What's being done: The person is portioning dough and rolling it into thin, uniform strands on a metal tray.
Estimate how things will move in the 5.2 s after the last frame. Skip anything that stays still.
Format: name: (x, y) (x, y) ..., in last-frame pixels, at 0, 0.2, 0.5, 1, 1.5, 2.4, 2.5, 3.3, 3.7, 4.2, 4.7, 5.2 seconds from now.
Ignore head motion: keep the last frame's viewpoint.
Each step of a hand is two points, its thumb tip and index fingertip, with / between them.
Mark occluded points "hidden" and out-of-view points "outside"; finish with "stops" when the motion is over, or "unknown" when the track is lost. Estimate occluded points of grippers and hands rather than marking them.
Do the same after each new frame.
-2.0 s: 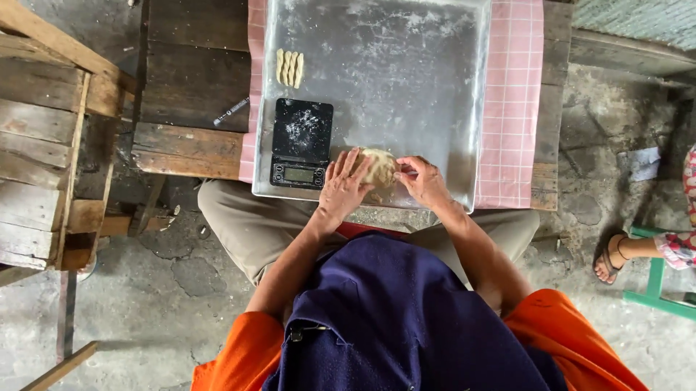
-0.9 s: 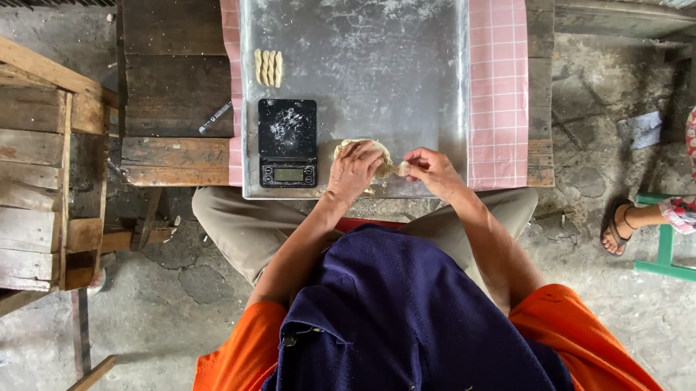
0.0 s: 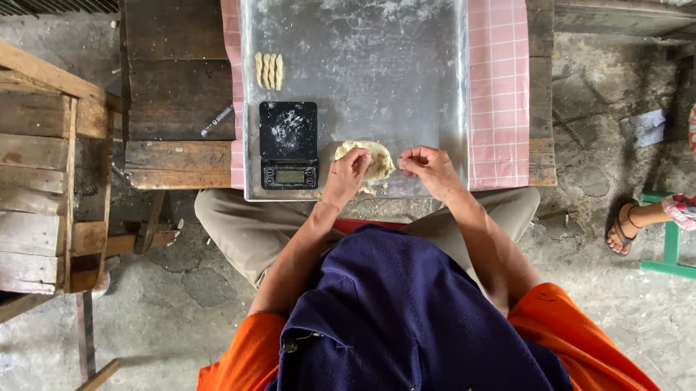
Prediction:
small piece of dough: (405, 163) (392, 161) (384, 158) (392, 154) (379, 159) (286, 136) (286, 136) (358, 164) (367, 162) (367, 166) (372, 162) (374, 159)
left hand: (368, 159)/(372, 159) (375, 164)/(376, 161) (381, 162)/(380, 157) (379, 169)/(378, 167) (378, 162)/(377, 160) (239, 138)/(240, 135) (241, 137)/(244, 137) (356, 156)/(357, 171) (365, 164)/(366, 166) (367, 167)/(369, 172) (366, 155)/(370, 166) (370, 156)/(372, 162)
right hand: (400, 164)/(400, 158) (396, 160)/(396, 151) (390, 158)/(389, 151) (396, 154)/(397, 147) (384, 155)/(383, 152) (419, 148)/(414, 145) (420, 147)/(415, 145) (361, 166)/(360, 155) (370, 159)/(373, 157) (372, 164)/(374, 153) (375, 151)/(375, 152) (379, 154)/(381, 152)

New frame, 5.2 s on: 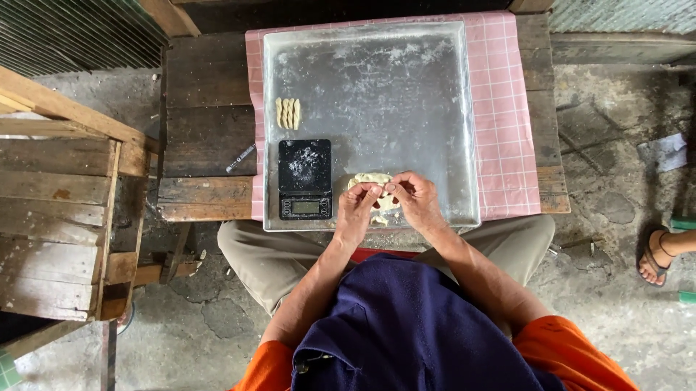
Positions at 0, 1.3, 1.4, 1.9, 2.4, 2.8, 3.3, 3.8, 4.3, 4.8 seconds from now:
left hand: (380, 187)/(383, 192) (390, 194)/(389, 193) (387, 192)/(385, 195) (384, 190)/(390, 194) (387, 189)/(386, 187) (387, 193)/(393, 201) (387, 191)/(388, 189) (384, 187)/(385, 184) (394, 198)/(393, 183) (383, 193)/(390, 197)

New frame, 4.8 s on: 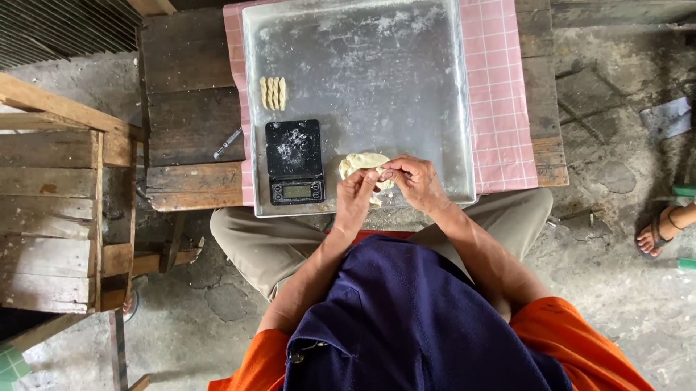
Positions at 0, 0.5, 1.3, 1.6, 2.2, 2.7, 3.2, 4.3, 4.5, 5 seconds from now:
left hand: (373, 174)/(381, 178) (384, 174)/(388, 181) (387, 180)/(383, 175) (391, 183)/(385, 173) (373, 170)/(371, 165) (384, 172)/(386, 178) (375, 168)/(378, 175) (384, 171)/(384, 174) (379, 168)/(383, 174) (389, 176)/(392, 181)
right hand: (380, 170)/(384, 169) (389, 159)/(387, 168) (384, 167)/(389, 173) (384, 177)/(386, 175) (379, 177)/(382, 169) (386, 169)/(393, 164) (382, 174)/(382, 163) (391, 165)/(388, 161) (380, 175)/(380, 166) (389, 167)/(388, 171)

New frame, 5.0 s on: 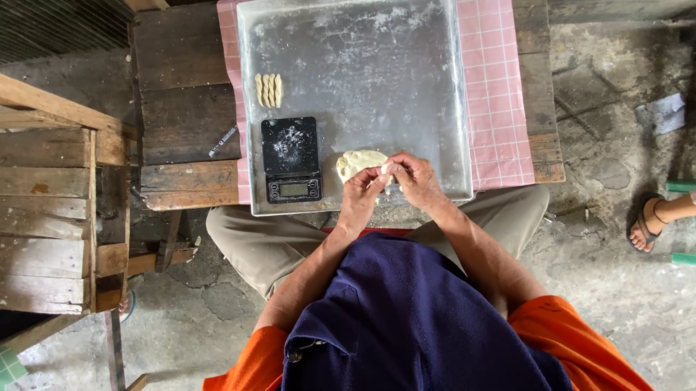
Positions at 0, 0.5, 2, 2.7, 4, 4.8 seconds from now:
small piece of dough: (385, 168) (381, 165) hidden hidden hidden (413, 118)
left hand: (386, 174)/(390, 178) (377, 167)/(380, 171) (392, 186)/(386, 157) stops
right hand: (387, 165)/(385, 168) (384, 167)/(382, 166) (388, 108)/(397, 76) (393, 144)/(397, 115) (378, 94)/(383, 61) (383, 78)/(389, 47)

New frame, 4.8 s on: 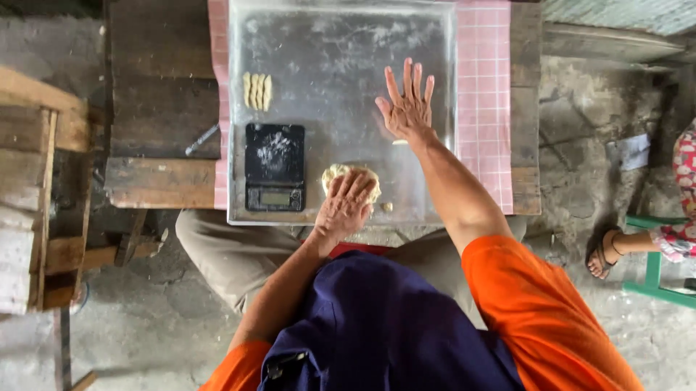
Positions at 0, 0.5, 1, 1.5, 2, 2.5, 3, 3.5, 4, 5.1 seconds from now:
right hand: (378, 98)/(388, 67) (376, 166)/(386, 133) (380, 104)/(390, 72) (375, 163)/(384, 133) (378, 122)/(384, 88) (375, 133)/(383, 101) (372, 164)/(377, 133) (376, 98)/(384, 68) (374, 162)/(380, 131) (380, 103)/(387, 70)

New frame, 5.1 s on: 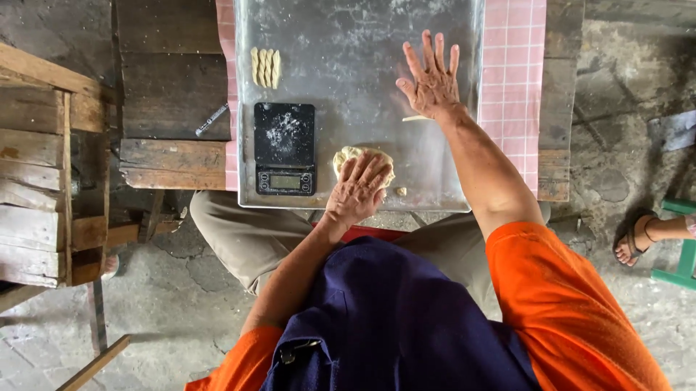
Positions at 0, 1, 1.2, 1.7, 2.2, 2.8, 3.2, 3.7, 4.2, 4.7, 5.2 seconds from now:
small piece of dough: (419, 117) hidden hidden hidden (413, 118) (442, 121) (428, 119) (412, 118) (398, 118) (397, 116) (395, 113)
right hand: (397, 79)/(405, 42) (381, 126)/(380, 89) (383, 132)/(384, 99) (375, 103)/(375, 69) (384, 73)/(393, 39) (380, 103)/(384, 63) (389, 106)/(398, 65) (413, 67)/(409, 45) (399, 109)/(399, 104) (371, 106)/(379, 68) (374, 79)/(385, 41)

